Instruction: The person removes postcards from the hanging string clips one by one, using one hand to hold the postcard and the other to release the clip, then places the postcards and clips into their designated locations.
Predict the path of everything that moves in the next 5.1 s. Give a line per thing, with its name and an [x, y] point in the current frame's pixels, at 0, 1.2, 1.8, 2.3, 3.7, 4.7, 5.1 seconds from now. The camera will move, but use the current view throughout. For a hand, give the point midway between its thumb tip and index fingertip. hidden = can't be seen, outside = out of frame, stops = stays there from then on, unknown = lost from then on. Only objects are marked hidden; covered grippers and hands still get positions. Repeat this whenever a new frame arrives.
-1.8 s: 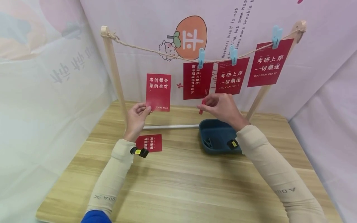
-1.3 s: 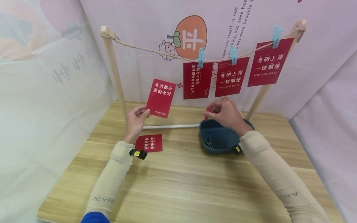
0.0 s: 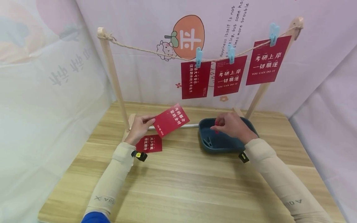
red postcard with two large text lines: [171, 120] [178, 135] [179, 139] stops
red clothespin: [216, 127] [220, 134] hidden hidden [219, 142] stops
left hand: [159, 118] [169, 128] [171, 131] [173, 132] [176, 120] [182, 110] [184, 103]
right hand: [217, 127] [221, 137] [220, 140] [219, 141] [214, 119] [215, 113] [216, 110]

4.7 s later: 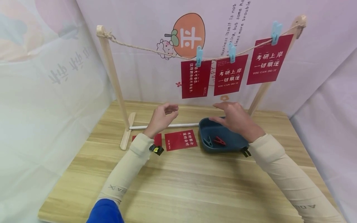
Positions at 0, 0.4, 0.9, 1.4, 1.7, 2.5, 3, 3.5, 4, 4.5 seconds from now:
left hand: [182, 109] [184, 103] [185, 99] [187, 96] [187, 95] [190, 93] stops
right hand: [215, 113] [216, 110] [215, 106] [213, 97] [213, 91] [211, 82] [207, 69] [204, 59] [201, 50] [198, 47]

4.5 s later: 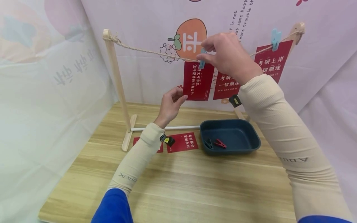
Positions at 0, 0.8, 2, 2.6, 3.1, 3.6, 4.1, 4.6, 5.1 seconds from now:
red postcard with sideways small text: [198, 81] [198, 81] [195, 81] [192, 81] [190, 83] [187, 85] [184, 88] [171, 91] [159, 96]
light blue clothespin: [202, 59] [203, 60] [209, 54] [209, 67] [210, 80] [216, 95] [216, 104] [218, 112] [221, 119]
left hand: [191, 94] [191, 94] [188, 94] [186, 95] [185, 96] [182, 98] [178, 100] [166, 103] [156, 107]
right hand: [201, 51] [203, 51] [212, 42] [209, 61] [211, 77] [216, 92] [216, 103] [217, 109] [221, 115]

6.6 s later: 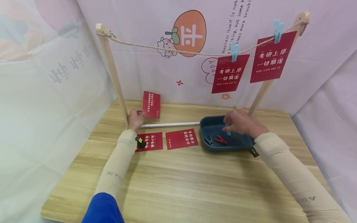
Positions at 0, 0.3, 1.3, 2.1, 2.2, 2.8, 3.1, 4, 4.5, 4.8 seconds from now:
red postcard with sideways small text: [151, 105] [152, 107] [150, 110] [153, 112] [148, 115] stops
light blue clothespin: [228, 129] [231, 134] [233, 139] [233, 142] stops
left hand: [147, 111] [148, 113] [146, 113] [150, 113] [151, 111] [164, 106] [173, 105] [188, 102] [194, 101] [197, 100]
right hand: [227, 127] [229, 131] [232, 138] [229, 131] [227, 131] [223, 129] [224, 129] [226, 118] [227, 114] [229, 110]

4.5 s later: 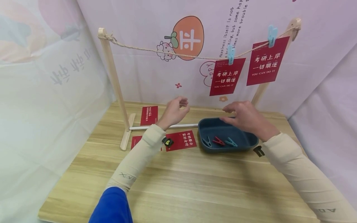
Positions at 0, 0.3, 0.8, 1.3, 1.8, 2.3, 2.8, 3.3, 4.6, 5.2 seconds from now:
red YOU CAN DO IT postcard: [227, 77] [227, 77] [227, 77] [227, 77] [227, 77] [226, 77] [227, 76] [227, 75] [220, 75] [209, 75]
light blue clothespin: [231, 55] [231, 55] [231, 55] [231, 55] [231, 55] [231, 55] [231, 55] [233, 53] [231, 49] [228, 73]
left hand: [193, 103] [196, 102] [200, 99] [207, 96] [214, 95] [217, 92] [218, 89] [218, 88] [212, 89] [204, 89]
right hand: [225, 116] [227, 111] [232, 102] [237, 87] [240, 72] [240, 63] [240, 52] [235, 46] [236, 43] [228, 73]

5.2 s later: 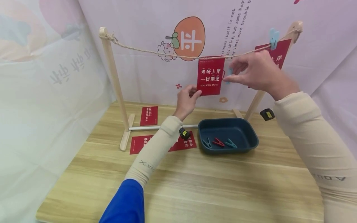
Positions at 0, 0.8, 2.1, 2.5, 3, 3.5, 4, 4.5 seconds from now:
red YOU CAN DO IT postcard: [210, 76] [201, 77] [184, 84] [181, 87] [177, 93] [173, 100] [172, 105] [171, 107]
light blue clothespin: [229, 74] [229, 90] [229, 105] [230, 107] [231, 113] [233, 116] [237, 122] [241, 130]
left hand: [205, 90] [197, 91] [181, 96] [178, 98] [174, 103] [170, 109] [170, 113] [168, 116]
right hand: [230, 74] [229, 90] [229, 105] [229, 108] [231, 112] [233, 115] [236, 121] [239, 128]

